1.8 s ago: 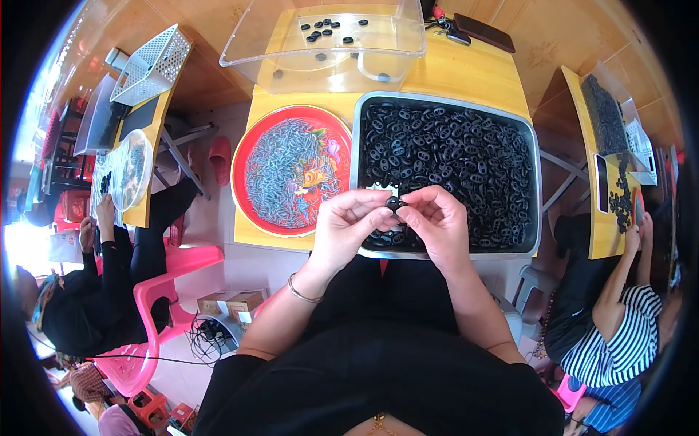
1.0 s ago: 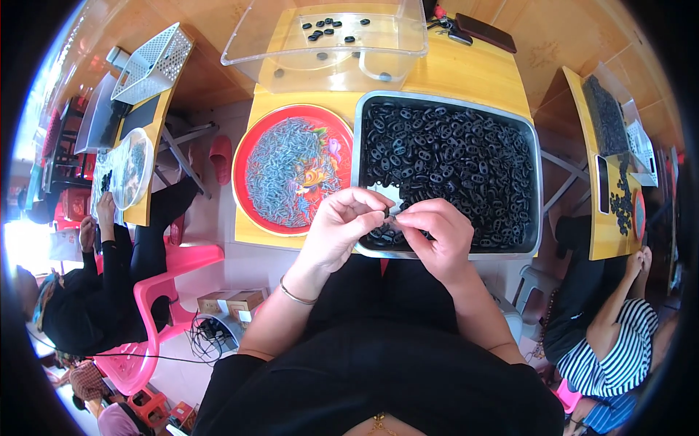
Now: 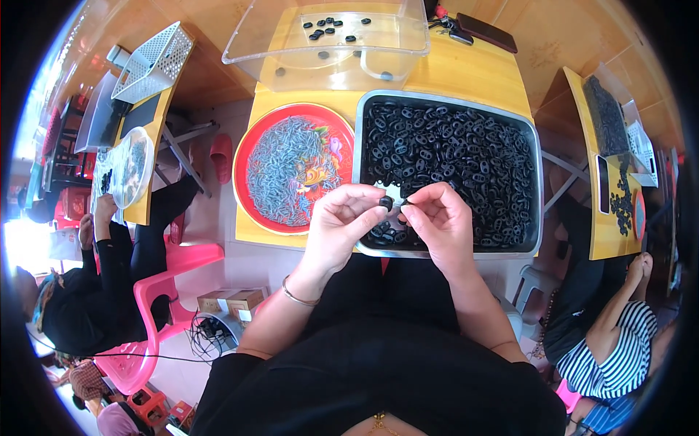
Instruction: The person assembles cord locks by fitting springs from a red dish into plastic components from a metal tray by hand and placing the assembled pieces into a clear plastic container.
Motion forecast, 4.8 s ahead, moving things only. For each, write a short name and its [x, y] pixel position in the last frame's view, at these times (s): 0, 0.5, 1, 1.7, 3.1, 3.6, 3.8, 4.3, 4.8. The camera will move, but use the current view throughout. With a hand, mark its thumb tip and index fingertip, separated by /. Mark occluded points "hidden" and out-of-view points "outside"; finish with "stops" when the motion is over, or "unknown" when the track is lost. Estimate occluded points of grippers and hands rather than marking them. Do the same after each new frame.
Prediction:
black plastic cord lock shell: [386, 203] [390, 204] [391, 207] [392, 219] hidden hidden hidden hidden hidden
left hand: [381, 209]/[381, 192] [386, 213]/[389, 192] [386, 215]/[391, 195] [384, 216]/[384, 199] [310, 174]/[311, 167] [318, 168]/[319, 163] [314, 166]/[314, 161] [327, 168]/[330, 162] [324, 169]/[326, 164]
right hand: [410, 208]/[418, 199] [406, 210]/[412, 202] [405, 211]/[412, 206] [395, 236]/[388, 204] [420, 201]/[414, 194] [416, 201]/[409, 191] [416, 202]/[409, 193] [416, 202]/[409, 193] [418, 195]/[412, 188]

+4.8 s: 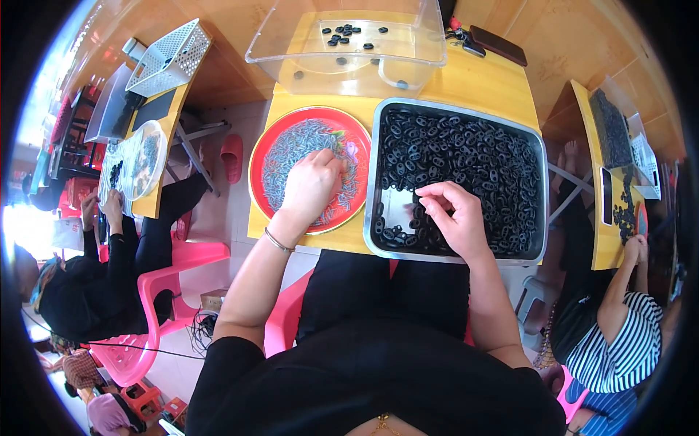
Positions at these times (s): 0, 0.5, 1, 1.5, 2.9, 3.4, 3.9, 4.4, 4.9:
black plastic cord lock insert: hidden hidden hidden [411, 212] [409, 195] [405, 195] [411, 194] [409, 198] [432, 195]
small metal spring: hidden hidden [385, 188] hidden [400, 197] [401, 193] [403, 194] [404, 198] hidden
left hand: [339, 171]/[341, 166] [356, 187]/[353, 184] [378, 188]/[387, 181] [396, 191]/[400, 187] [395, 193]/[401, 190] [399, 194]/[402, 191] [397, 195]/[400, 194] [401, 200]/[398, 200] [349, 174]/[349, 168]
right hand: [429, 199]/[424, 191] [425, 202]/[425, 200] [426, 215]/[422, 206] [425, 209]/[421, 199] [419, 198]/[413, 178] [415, 198]/[413, 187] [418, 197]/[419, 185] [417, 202]/[418, 189] [440, 196]/[436, 184]

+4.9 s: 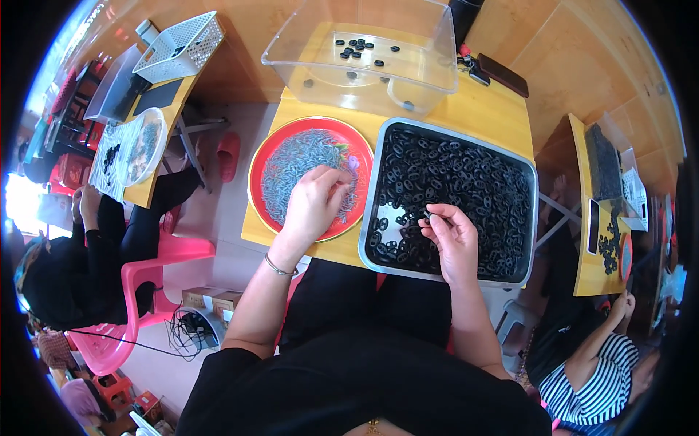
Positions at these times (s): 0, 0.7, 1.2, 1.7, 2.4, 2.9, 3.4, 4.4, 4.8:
black plastic cord lock insert: [428, 215] [432, 217] [431, 218] [411, 224] [406, 223] [406, 224] [406, 227] hidden hidden
black plastic cord lock shell: hidden hidden hidden [401, 218] [394, 222] [396, 224] [398, 228] [392, 229] [390, 225]
left hand: [350, 187]/[350, 180] [394, 219]/[393, 216] [402, 219]/[403, 213] [395, 214]/[404, 209] [390, 226]/[391, 211] [389, 229]/[392, 212] [391, 235]/[395, 219] [386, 235]/[388, 222] [383, 225]/[384, 211]
right hand: [436, 217]/[433, 204] [442, 215]/[440, 208] [439, 218]/[438, 209] [420, 227]/[415, 218] [418, 229]/[415, 220] stops

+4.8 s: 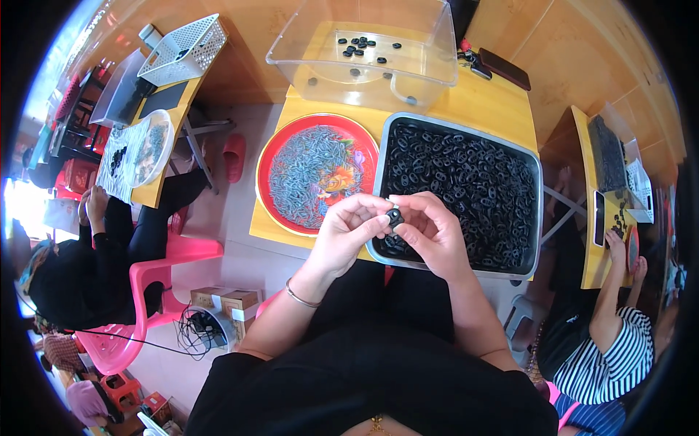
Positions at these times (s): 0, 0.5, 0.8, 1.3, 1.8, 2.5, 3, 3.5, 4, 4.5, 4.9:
black plastic cord lock shell: [394, 217] [409, 235] [421, 224] hidden hidden hidden hidden hidden hidden hidden hidden
left hand: [387, 217]/[388, 203] [399, 232]/[394, 216] [411, 222]/[406, 207] [399, 100]/[394, 98] [363, 41]/[363, 38] [328, 176]/[331, 170] [338, 184]/[338, 184] [341, 196]/[334, 196] [337, 203]/[336, 196] [359, 200]/[363, 194] [382, 207]/[392, 202]
right hand: [404, 220]/[401, 198] [404, 242]/[407, 227] [415, 229]/[415, 217] [442, 212]/[440, 192] [447, 218]/[442, 211] [431, 221]/[426, 214] [430, 220]/[425, 213] [407, 209]/[403, 201] [404, 198]/[404, 192] [419, 207]/[416, 201] [422, 212]/[419, 204]

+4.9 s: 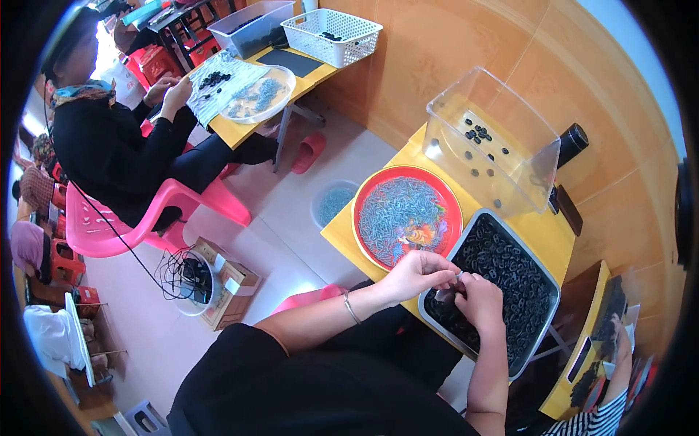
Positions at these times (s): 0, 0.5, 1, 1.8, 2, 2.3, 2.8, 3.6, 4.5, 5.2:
black plastic cord lock insert: hidden hidden [455, 290] [473, 288] [473, 280] [472, 279] [472, 275] stops
left hand: [453, 271]/[460, 271] [453, 276]/[462, 272] [459, 271]/[464, 272] [458, 255]/[458, 271] [460, 261]/[459, 266] [460, 267]/[461, 270] stops
right hand: [465, 290]/[466, 283] [457, 293]/[460, 285] [463, 291]/[466, 286] [481, 287]/[482, 286] [478, 284]/[483, 278] [479, 283]/[483, 277] [476, 279]/[478, 273] stops

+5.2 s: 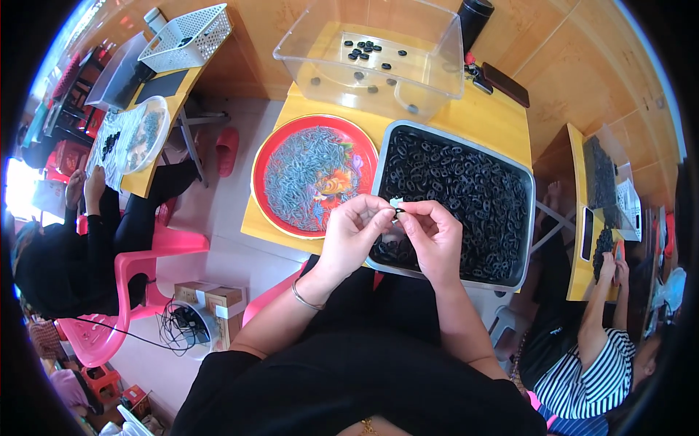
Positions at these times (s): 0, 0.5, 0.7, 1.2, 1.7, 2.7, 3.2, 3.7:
black plastic cord lock insert: [399, 210] [396, 212] [410, 210] [434, 216] [437, 217] [409, 219] [407, 221] [403, 225]
left hand: [392, 208]/[393, 207] [386, 211]/[388, 208] [391, 216]/[391, 206] [388, 217]/[387, 215] [398, 210]/[398, 208] [390, 218]/[393, 201] [387, 223]/[394, 206] [389, 227]/[396, 207]
right hand: [407, 213]/[407, 205] [405, 211]/[402, 203] [419, 212]/[418, 205] [444, 216]/[442, 209] [444, 218]/[445, 210] [411, 224]/[413, 212] [409, 226]/[410, 214] [407, 230]/[406, 217]

